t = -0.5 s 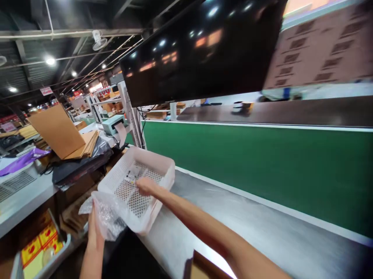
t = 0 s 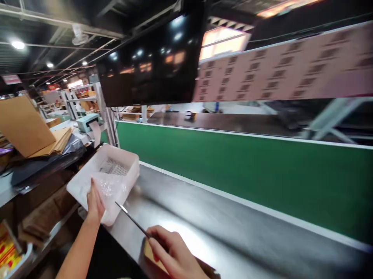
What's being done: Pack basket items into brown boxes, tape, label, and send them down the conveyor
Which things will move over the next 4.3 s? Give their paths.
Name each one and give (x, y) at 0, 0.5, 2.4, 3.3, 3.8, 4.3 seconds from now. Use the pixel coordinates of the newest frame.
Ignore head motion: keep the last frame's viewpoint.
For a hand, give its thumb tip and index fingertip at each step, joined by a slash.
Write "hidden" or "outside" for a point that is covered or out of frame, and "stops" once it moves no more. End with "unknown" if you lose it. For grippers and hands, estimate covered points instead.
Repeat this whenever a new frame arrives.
clear bubble wrap bag: (111, 191) (165, 209) (169, 229) (173, 260) (168, 251) (172, 246)
thin metal tool: (133, 220) (182, 232) (168, 222) (171, 231) (168, 226) (170, 225)
left hand: (93, 179)/(103, 181) (167, 208)/(162, 202) (150, 229)/(139, 188) (165, 221)/(161, 230) (159, 218)/(158, 227) unknown
right hand: (148, 238)/(146, 247) (177, 231)/(167, 224) (176, 241)/(177, 247) (184, 239)/(177, 235) (186, 235)/(180, 238) (185, 233)/(179, 232)

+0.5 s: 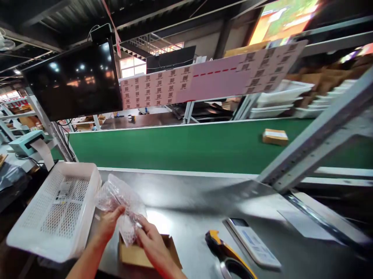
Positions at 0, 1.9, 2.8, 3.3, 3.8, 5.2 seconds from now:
clear bubble wrap bag: (121, 206) (129, 222) (136, 249) (131, 244) (134, 236) (134, 249)
thin metal tool: (134, 219) (127, 217) (130, 223) (127, 220) (129, 218) hidden
left hand: (122, 204)/(119, 200) (111, 234)/(98, 197) (123, 217)/(123, 227) (119, 217)/(120, 226) unknown
right hand: (130, 221)/(124, 219) (134, 230)/(136, 235) (139, 224)/(135, 224) (140, 220)/(137, 225) (140, 218)/(136, 220) (150, 249)/(145, 252)

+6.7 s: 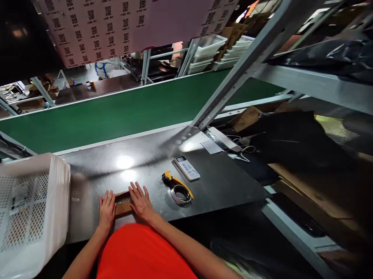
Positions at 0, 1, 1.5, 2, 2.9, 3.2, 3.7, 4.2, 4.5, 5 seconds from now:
small brown cardboard box: (123, 204) (124, 213) (113, 212) (112, 212) (110, 212) (111, 212) (110, 213) (109, 211) (110, 210) (126, 207)
yellow tape dispenser: (178, 188) (141, 203) (138, 212) (137, 212) (121, 208) (120, 208) (120, 208) (119, 209) (118, 208) (172, 220)
left hand: (114, 205)/(117, 196) (122, 225)/(120, 201) (117, 203)/(122, 207) unknown
right hand: (133, 203)/(128, 189) (155, 211)/(146, 198) (152, 218)/(139, 206) (149, 219)/(137, 210) (133, 214)/(120, 203) (131, 214)/(119, 203) (131, 214)/(121, 203) (128, 214)/(118, 203) (130, 216)/(120, 204) (188, 231)/(170, 217)

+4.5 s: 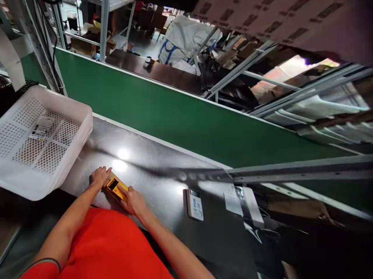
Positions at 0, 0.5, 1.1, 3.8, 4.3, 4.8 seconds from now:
small brown cardboard box: (111, 186) (120, 194) (126, 189) (124, 174) (134, 183) (134, 183)
yellow tape dispenser: (118, 189) (156, 231) (148, 218) (176, 208) stops
left hand: (110, 169)/(106, 172) (111, 167)/(105, 172) (133, 204)/(139, 190) (72, 145)/(65, 131) unknown
right hand: (125, 202)/(120, 187) (169, 248)/(157, 226) (158, 233)/(151, 215) (129, 192)/(129, 172) (131, 200)/(131, 189) (128, 196)/(116, 192)

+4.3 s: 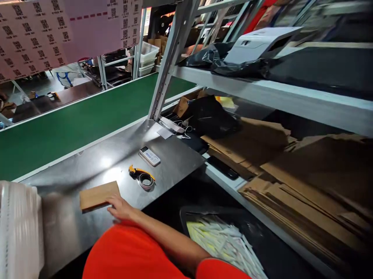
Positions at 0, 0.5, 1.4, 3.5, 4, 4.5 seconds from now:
white shipping label: hidden hidden (101, 225) (108, 201) stops
right hand: (107, 212)/(102, 203) (80, 218)/(78, 224) (92, 209)/(91, 211) (103, 187)/(105, 183) (104, 187)/(102, 184) (99, 197)/(97, 189)

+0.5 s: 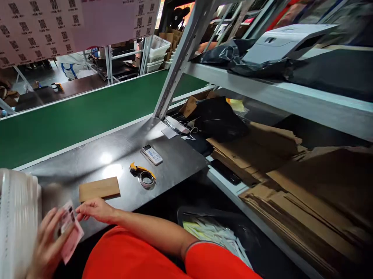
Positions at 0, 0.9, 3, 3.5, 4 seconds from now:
white shipping label: hidden (92, 211) (101, 195) stops
right hand: (79, 210)/(77, 216) (91, 203)/(90, 204) (103, 181)/(105, 178) (104, 181)/(101, 178) (98, 191)/(96, 183)

